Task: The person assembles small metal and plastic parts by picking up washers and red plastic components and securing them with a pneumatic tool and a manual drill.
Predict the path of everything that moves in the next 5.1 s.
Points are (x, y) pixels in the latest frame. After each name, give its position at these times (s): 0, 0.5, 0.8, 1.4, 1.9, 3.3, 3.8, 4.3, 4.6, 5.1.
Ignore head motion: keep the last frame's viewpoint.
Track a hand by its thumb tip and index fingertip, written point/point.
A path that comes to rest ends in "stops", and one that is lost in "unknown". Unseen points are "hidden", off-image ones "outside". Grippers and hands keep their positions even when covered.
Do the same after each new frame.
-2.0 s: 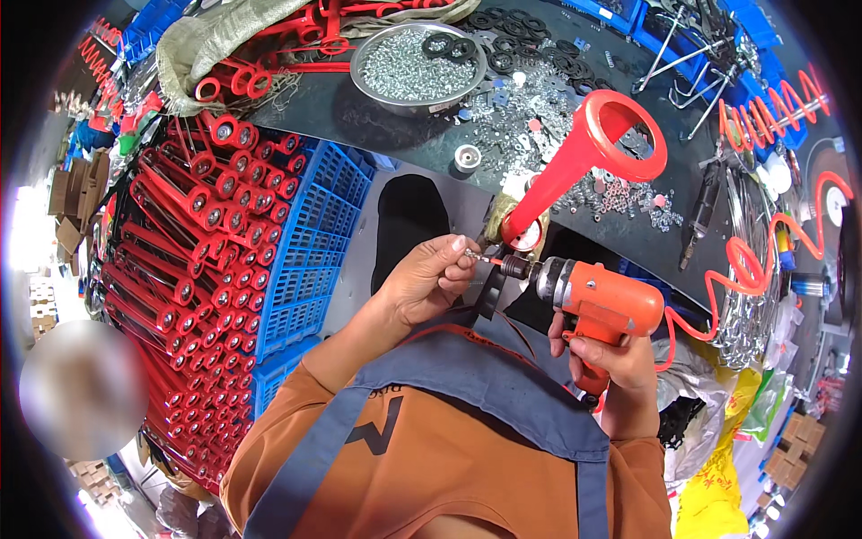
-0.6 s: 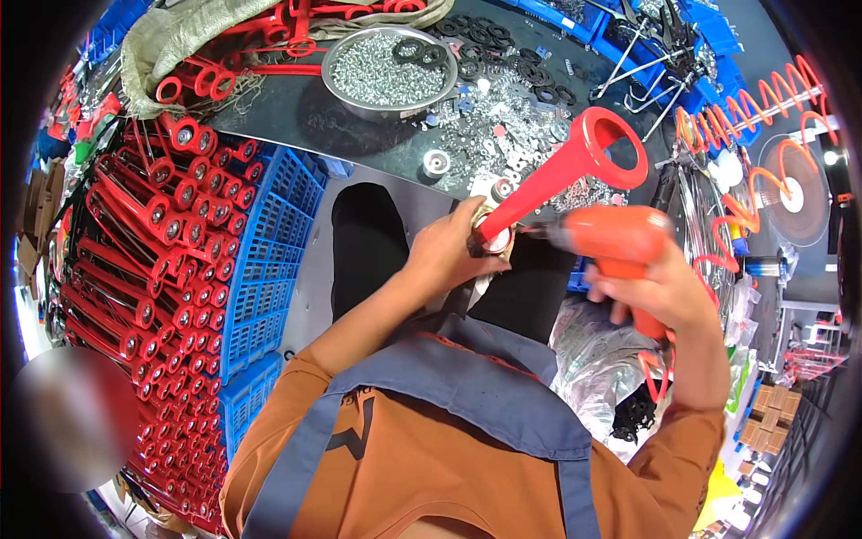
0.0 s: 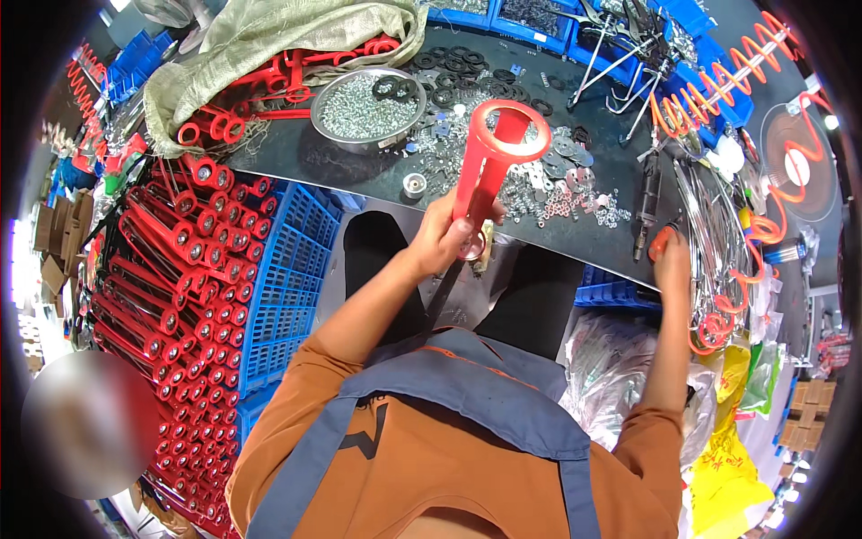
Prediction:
red caulking gun: (485, 182) (268, 165) (307, 159) (489, 174) (497, 165) (478, 178) (497, 174) (499, 171) (489, 173) (303, 176)
black pneumatic screwdriver: (648, 198) (648, 198) (648, 198) (648, 198) (648, 198) (662, 147) outside outside (653, 14) (664, 198)
left hand: (468, 218)/(489, 185) (214, 163)/(287, 127) (302, 203)/(421, 195) (469, 215)/(491, 192) (473, 214)/(494, 197) (473, 209)/(483, 206) (493, 207)/(502, 208) (493, 206)/(502, 204) (485, 204)/(495, 201) (305, 169)/(348, 157)
right hand: (663, 250)/(667, 239) (479, 283)/(469, 322) (484, 221)/(495, 206) (521, 190)/(527, 165) (511, 190)/(504, 155) (640, 135)/(654, 137) (539, 10)/outside (501, 41)/(519, 5) (594, 12)/outside (625, 203)/(649, 187)

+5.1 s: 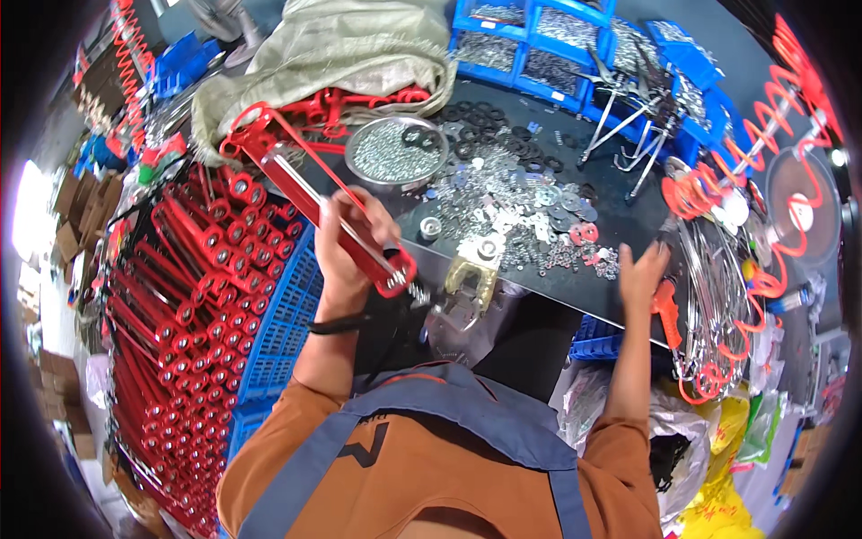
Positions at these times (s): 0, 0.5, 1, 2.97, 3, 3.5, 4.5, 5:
red caulking gun: (330, 209) (239, 241) (108, 329) (192, 403) (196, 403) (169, 430) (145, 345) (135, 400)
steel rod with black trigger handle: hidden hidden hidden (627, 100) (627, 100) (590, 84) (472, 121) (466, 118)
left hand: (331, 204)/(368, 199) (236, 231)/(259, 207) (95, 319)/(90, 295) (188, 399)/(181, 410) (202, 402)/(196, 415) (184, 432)/(175, 433) (145, 354)/(142, 357) (144, 386)/(143, 389)
right hand: (619, 254)/(643, 238) (383, 315)/(370, 293) (366, 313)/(358, 304) (592, 159)/(588, 183) (583, 165)/(579, 189) (548, 191)/(542, 218) (494, 285)/(501, 304) (487, 275)/(492, 297)

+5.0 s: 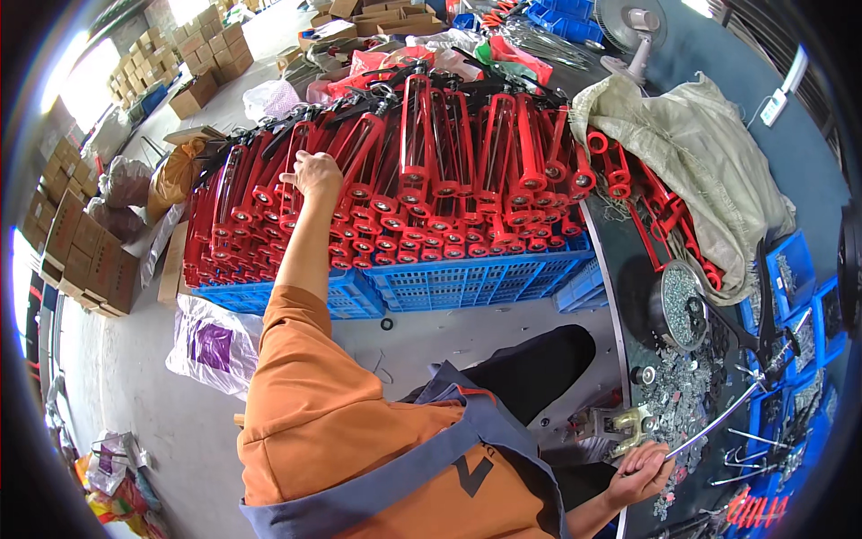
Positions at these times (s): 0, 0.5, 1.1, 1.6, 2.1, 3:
red caulking gun: (302, 159) (283, 124) (297, 146) hidden hidden hidden
steel rod with black trigger handle: (758, 377) (747, 352) (751, 358) (682, 360) (679, 415) (621, 449)
left hand: (324, 164)/(318, 163) (293, 123)/(290, 125) (344, 163)/(328, 149) (616, 340)/(679, 274) (655, 405)/(688, 396) (583, 449)/(620, 440)
right hand: (663, 451)/(645, 463) (662, 435)/(647, 447) (658, 439)/(642, 451) (578, 466)/(577, 474) (578, 458)/(576, 461) (659, 478)/(662, 478)

